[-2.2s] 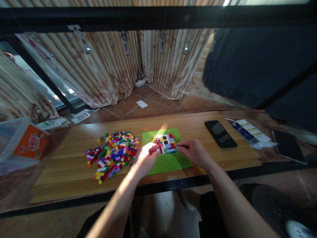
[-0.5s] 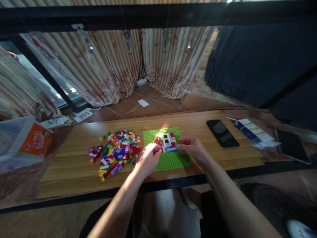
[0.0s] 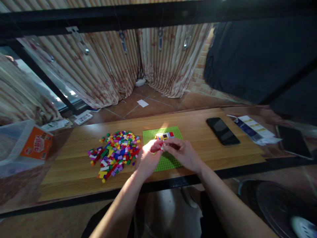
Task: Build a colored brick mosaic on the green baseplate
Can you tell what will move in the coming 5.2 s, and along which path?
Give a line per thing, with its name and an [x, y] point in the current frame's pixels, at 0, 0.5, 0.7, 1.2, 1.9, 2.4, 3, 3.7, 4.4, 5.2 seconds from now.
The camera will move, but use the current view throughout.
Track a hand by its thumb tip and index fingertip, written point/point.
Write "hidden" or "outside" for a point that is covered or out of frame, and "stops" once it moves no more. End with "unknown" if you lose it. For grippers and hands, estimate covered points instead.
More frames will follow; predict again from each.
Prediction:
small white brick: [162, 148] [161, 146] [163, 145] [177, 134] [180, 134] [179, 136] [175, 139] [166, 145] [166, 145] [171, 144]
left hand: [162, 150]/[164, 144] [162, 149]/[162, 143] [162, 149]/[164, 145] [164, 147]/[168, 146] [169, 147]/[173, 146] [169, 154]/[172, 145] [168, 154]/[173, 144] [161, 151]/[165, 147] [163, 152]/[166, 148] [164, 154]/[168, 149]
right hand: [165, 147]/[162, 145] [162, 147]/[159, 150] [164, 145]/[162, 148] [178, 135]/[177, 136] [180, 135]/[179, 136] [179, 136]/[178, 137] [175, 141]/[174, 138] [170, 145]/[164, 147] [170, 146]/[163, 146] [172, 142]/[170, 143]

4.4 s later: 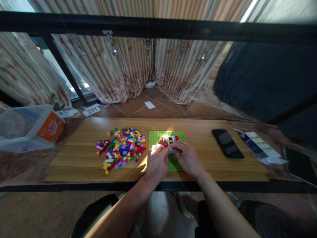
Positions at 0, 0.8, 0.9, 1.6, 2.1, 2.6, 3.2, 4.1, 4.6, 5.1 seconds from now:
left hand: [167, 153]/[170, 151] [167, 155]/[172, 152] [167, 155]/[172, 152] [169, 156]/[172, 153] [143, 149]/[145, 149] [140, 150]/[143, 151] [122, 139]/[127, 137] [90, 138]/[94, 135] [92, 139]/[97, 137] [98, 150]/[102, 148]
right hand: [174, 149]/[167, 148] [177, 146]/[175, 146] [175, 146]/[175, 146] [173, 148]/[174, 146] [178, 144]/[177, 144] [179, 143]/[177, 144] [164, 148]/[160, 150] [134, 146]/[130, 145] [113, 169]/[108, 167] [124, 153]/[121, 153]

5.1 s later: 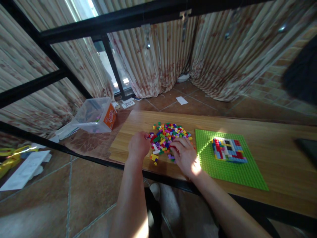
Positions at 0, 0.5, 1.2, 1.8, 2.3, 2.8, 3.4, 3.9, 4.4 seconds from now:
dark green brick: hidden hidden [165, 138] [224, 151] [225, 152] [223, 152] [225, 152] stops
left hand: [147, 140]/[149, 138] [154, 139]/[155, 137] [171, 138]/[169, 137] [221, 154]/[222, 147] [227, 156]/[220, 149] [225, 160]/[219, 146] [221, 164]/[216, 148] [227, 166]/[221, 153] [229, 166]/[223, 154]
right hand: [172, 147]/[168, 146] [181, 143]/[178, 141] [201, 141]/[195, 140] [253, 143]/[246, 142] [248, 144]/[240, 144] [231, 154]/[223, 146] [226, 156]/[221, 148] stops

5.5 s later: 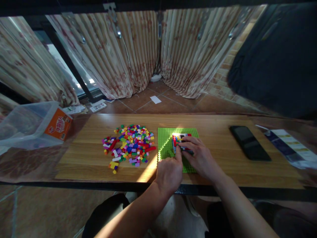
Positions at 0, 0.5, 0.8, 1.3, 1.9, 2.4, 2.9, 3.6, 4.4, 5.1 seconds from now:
small lavender brick: hidden hidden hidden hidden hidden [136, 160] [188, 147] [181, 148] stops
left hand: [175, 163]/[177, 148] [175, 162]/[180, 145] [174, 160]/[173, 144] [143, 132]/[145, 139] [118, 130]/[120, 135] [126, 132]/[127, 135] [172, 156]/[176, 151] [174, 157]/[177, 148] [176, 159]/[180, 150] [176, 161]/[180, 152]
right hand: [183, 150]/[178, 146] [183, 149]/[177, 146] [186, 149]/[181, 143] [170, 155]/[163, 155] [138, 168]/[136, 167] [139, 159]/[138, 160] [188, 148]/[185, 145] [182, 149]/[180, 148] stops

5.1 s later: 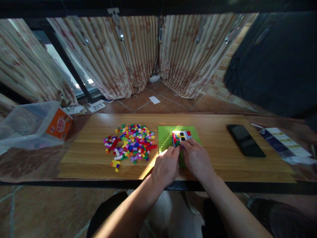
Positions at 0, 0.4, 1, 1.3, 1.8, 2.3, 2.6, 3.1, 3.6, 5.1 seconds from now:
small pink brick: hidden hidden hidden hidden hidden hidden hidden [139, 150] [170, 139] [195, 133]
left hand: [177, 158]/[180, 150] [177, 159]/[182, 150] [181, 156]/[182, 149] [179, 156]/[182, 147] [138, 134]/[137, 124] [123, 132]/[121, 122] [122, 132]/[120, 123] [131, 134]/[130, 124] [162, 146]/[165, 138] [173, 146]/[175, 137]
right hand: [183, 147]/[179, 147] [184, 147]/[179, 142] [185, 147]/[179, 142] [187, 148]/[179, 142] [159, 157]/[156, 156] [130, 165]/[131, 160] [131, 163]/[133, 160] [138, 153]/[136, 153] [170, 138]/[171, 138] [195, 133]/[194, 137]

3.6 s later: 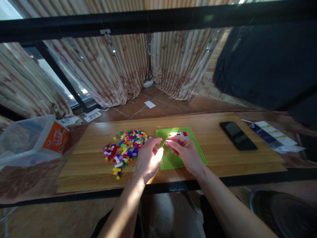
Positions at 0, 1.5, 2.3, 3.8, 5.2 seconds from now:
small pink brick: [167, 142] [191, 134] [187, 142] hidden hidden
left hand: [160, 149]/[163, 141] [172, 149]/[173, 139] [172, 145]/[172, 139] [139, 138]/[139, 133] [173, 157]/[175, 150]
right hand: [168, 141]/[169, 141] [191, 134]/[190, 138] [188, 141]/[186, 142] [149, 157]/[147, 157] [177, 148]/[175, 149]

